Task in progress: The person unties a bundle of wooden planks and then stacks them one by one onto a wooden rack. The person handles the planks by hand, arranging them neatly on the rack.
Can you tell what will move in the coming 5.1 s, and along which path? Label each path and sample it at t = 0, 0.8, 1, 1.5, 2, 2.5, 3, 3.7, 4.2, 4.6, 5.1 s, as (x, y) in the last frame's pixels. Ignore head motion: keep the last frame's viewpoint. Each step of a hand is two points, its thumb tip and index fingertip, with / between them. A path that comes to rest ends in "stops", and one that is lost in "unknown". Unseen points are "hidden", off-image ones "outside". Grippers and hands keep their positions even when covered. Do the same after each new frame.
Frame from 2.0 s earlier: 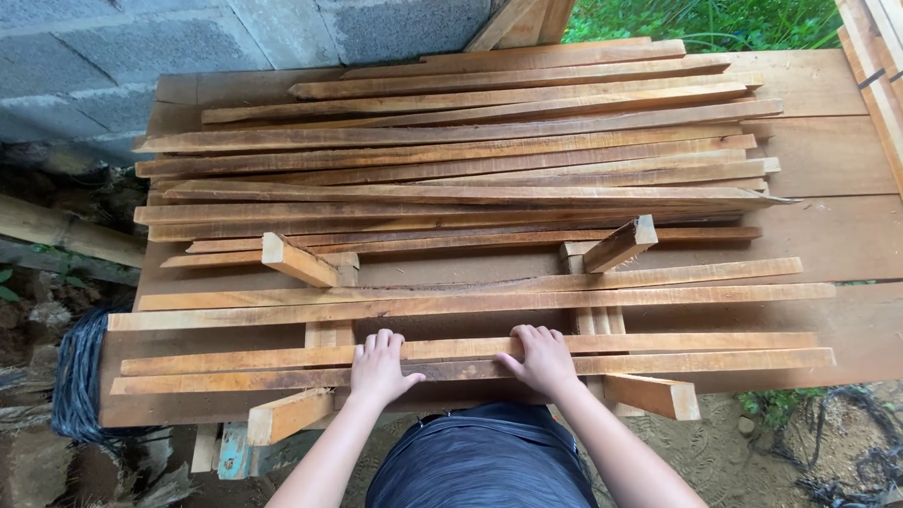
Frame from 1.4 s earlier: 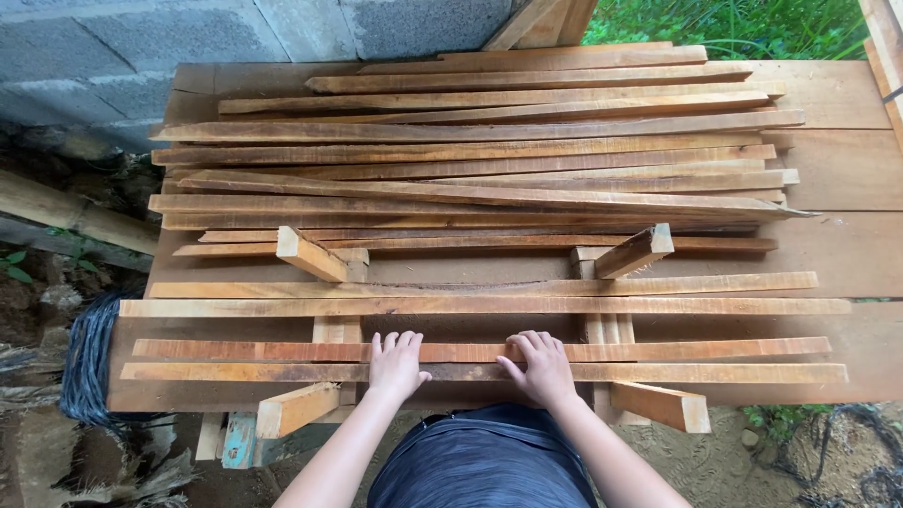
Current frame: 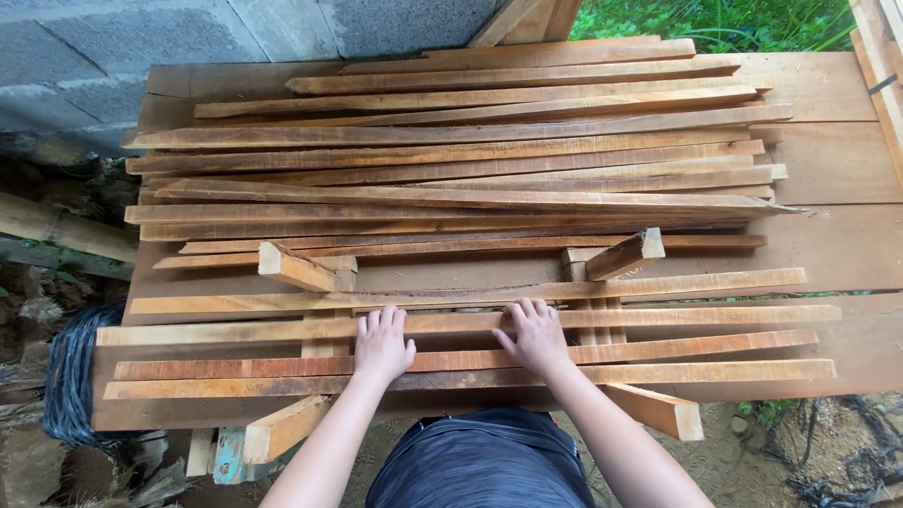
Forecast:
long pale knotted plank: (470, 322) (463, 337) stops
bark-edged wooden plank: (470, 296) (470, 296) (470, 296) (470, 296) (470, 296) (470, 296) (462, 298) (468, 316) stops
left hand: (407, 343)/(399, 310) (424, 369)/(404, 319) (423, 368)/(407, 324) (422, 368)/(391, 314) (421, 367)/(383, 315) (424, 373)/(386, 328) (428, 381)/(382, 322) stops
right hand: (496, 332)/(513, 308) (490, 347)/(506, 334) (486, 342)/(499, 320) (481, 343)/(495, 323) (479, 329)/(490, 319) (461, 345)/(495, 331) (440, 323)/(455, 288) (452, 321)/(471, 307) (447, 316)/(463, 303) (446, 325)/(460, 309) (446, 320)/(460, 314)

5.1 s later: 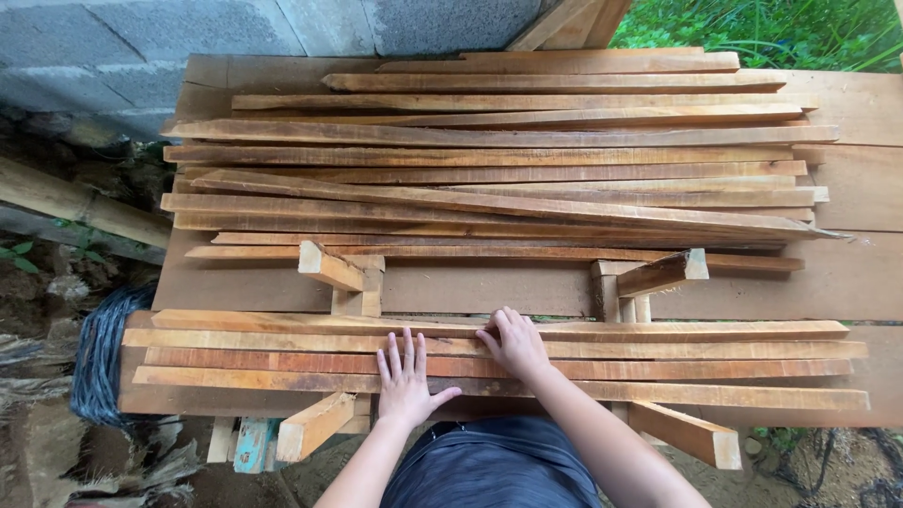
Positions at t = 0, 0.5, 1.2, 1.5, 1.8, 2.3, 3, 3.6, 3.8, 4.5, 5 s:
dark-stained wooden plank: (497, 387) (497, 387) (497, 387) (497, 387) (497, 387) (497, 387) (490, 386) (493, 384) (491, 368) (495, 355) (495, 355)
reddish wooden plank: (494, 367) (494, 367) (494, 367) (494, 367) (494, 367) (494, 367) (488, 368) (491, 376) (491, 372) (495, 389) (496, 390)
left hand: (460, 392)/(418, 330) (462, 390)/(421, 326) (436, 402)/(440, 323) (453, 401)/(443, 332) (452, 399)/(444, 333) (452, 398)/(445, 334) (447, 403)/(441, 349) (445, 397)/(436, 357) (431, 386)/(440, 355) (443, 401)/(440, 370) (449, 400)/(439, 378)
right hand: (478, 332)/(492, 326) (466, 350)/(486, 314) (464, 362)/(479, 316) (483, 354)/(490, 325) (484, 351)/(484, 328) (489, 350)/(488, 327) (482, 387)/(490, 349) (494, 402)/(501, 357) (506, 384)/(505, 351) (495, 402)/(506, 376) (496, 402)/(507, 382)

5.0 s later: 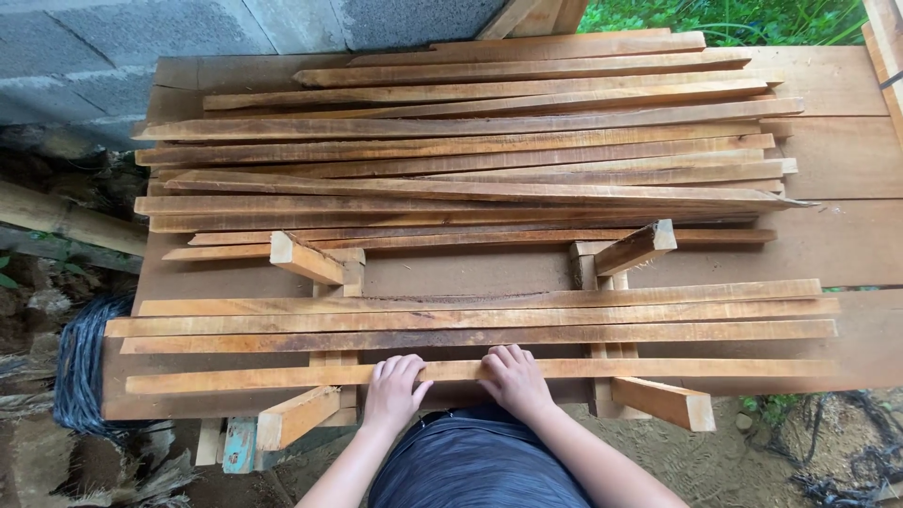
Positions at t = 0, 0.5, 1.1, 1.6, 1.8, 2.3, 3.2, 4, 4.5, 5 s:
left hand: (431, 382)/(421, 362) (404, 359)/(406, 328) (431, 373)/(404, 338) (421, 339)/(402, 306) (421, 338)/(400, 307) (429, 369)/(401, 325) (440, 380)/(397, 309) (426, 391)/(404, 318) (431, 392)/(406, 313) (423, 222)/(393, 192)
right hand: (477, 382)/(488, 362) (496, 349)/(505, 323) (499, 367)/(515, 336) (505, 335)/(521, 308) (501, 334)/(518, 309) (498, 348)/(515, 318) (481, 322)/(503, 305) (440, 333)/(483, 325) (442, 331)/(484, 322) (478, 221)/(493, 195)

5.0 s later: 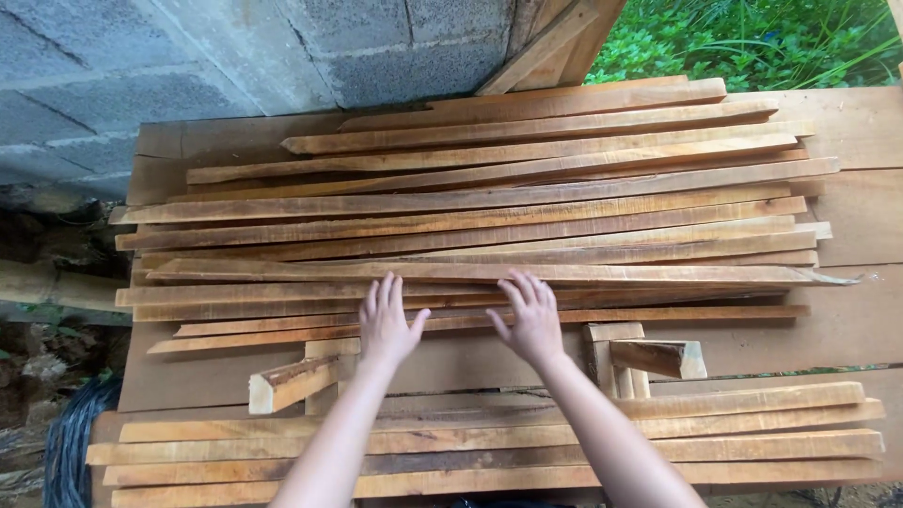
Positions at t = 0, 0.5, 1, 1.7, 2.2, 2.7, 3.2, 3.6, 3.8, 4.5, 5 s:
plank with splintered pointed tip: (487, 272) (468, 268) (489, 492) outside (495, 481) (494, 487) (490, 485) (491, 486) (490, 481) (489, 488) (498, 483)
left hand: (427, 311)/(394, 277) (397, 283)/(389, 256) (401, 507)/(394, 471) outside/(403, 496) (414, 503)/(408, 469) (422, 505)/(409, 469) (435, 505)/(436, 470) (441, 504)/(438, 470) (437, 500)/(436, 469) (447, 503)/(444, 473) (464, 500)/(465, 474)
right hand: (488, 312)/(504, 281) (517, 285)/(524, 261) (579, 507)/(586, 476) outside/(559, 503) (540, 499)/(536, 466) (536, 504)/(539, 470) (513, 504)/(521, 471) (518, 502)/(523, 468) (517, 500)/(523, 469) (508, 503)/(518, 473) (471, 427)/(494, 396)

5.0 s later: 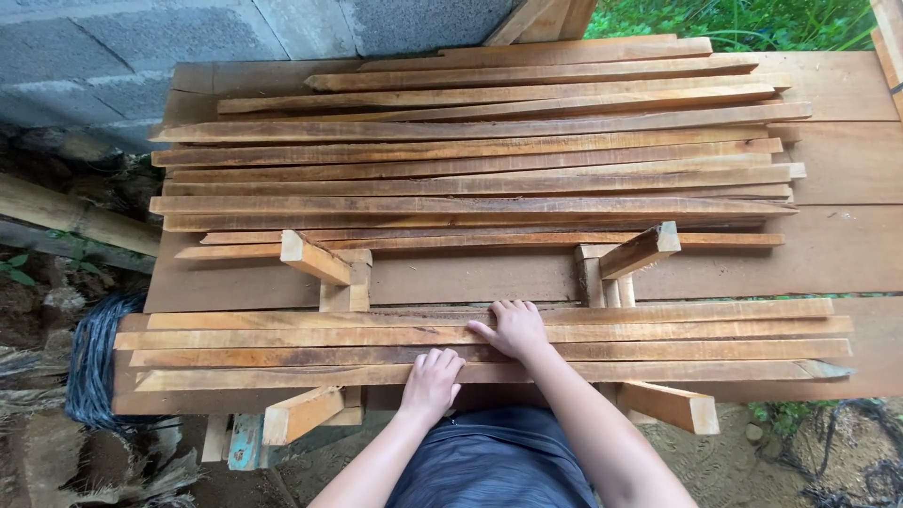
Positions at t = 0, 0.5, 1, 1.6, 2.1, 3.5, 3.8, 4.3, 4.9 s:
long tan square-cut plank: (471, 206) (471, 206) (471, 206) (462, 203) (461, 211) (484, 345) stops
left hand: (458, 387)/(460, 363) (450, 374)/(452, 359) (450, 230)/(442, 221) (419, 213)/(398, 196) (411, 230)/(401, 203) (426, 358)/(417, 332) (427, 363)/(418, 333) (433, 376)/(417, 342) (429, 377)/(419, 337)
right hand: (468, 320)/(489, 302) (447, 329)/(487, 321) (474, 232)/(486, 226) (497, 208)/(516, 193) (504, 221)/(518, 210) (526, 358)/(535, 335) (529, 361)/(535, 335) (527, 366)/(535, 341) (519, 364)/(530, 335)

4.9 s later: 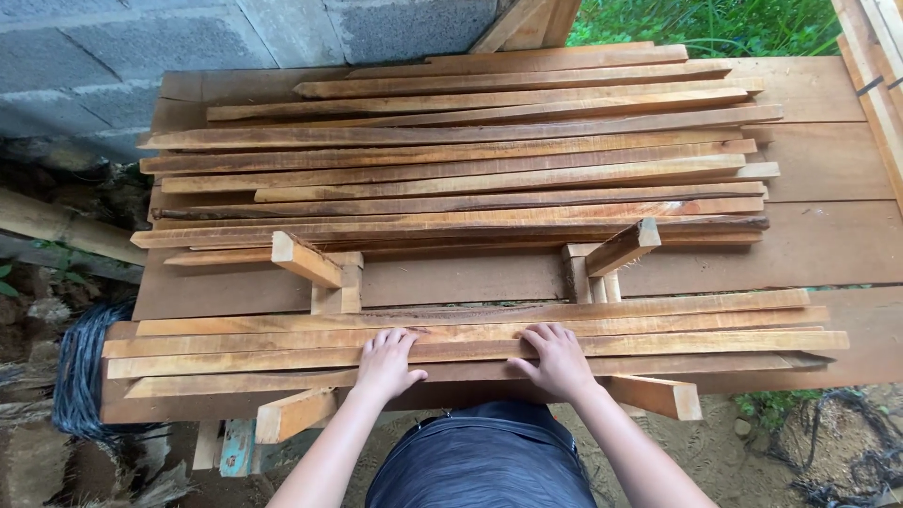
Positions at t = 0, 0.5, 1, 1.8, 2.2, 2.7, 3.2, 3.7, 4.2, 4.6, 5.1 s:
left hand: (425, 377)/(413, 338) (427, 381)/(416, 341) (427, 379)/(418, 333) (430, 383)/(417, 337) (435, 383)/(420, 337) (437, 383)/(424, 340) (437, 381)/(423, 339) (438, 381)/(423, 333) (459, 389)/(442, 337) (454, 390)/(440, 342) (450, 387)/(434, 339)
right hand: (511, 361)/(522, 333) (512, 366)/(522, 339) (507, 364)/(511, 336) (503, 360)/(511, 335) (497, 364)/(506, 338) (499, 368)/(507, 342) (500, 370)/(510, 343) (488, 349)/(493, 332) (467, 341)/(485, 307) (448, 326)/(475, 323) (448, 334)/(485, 330)

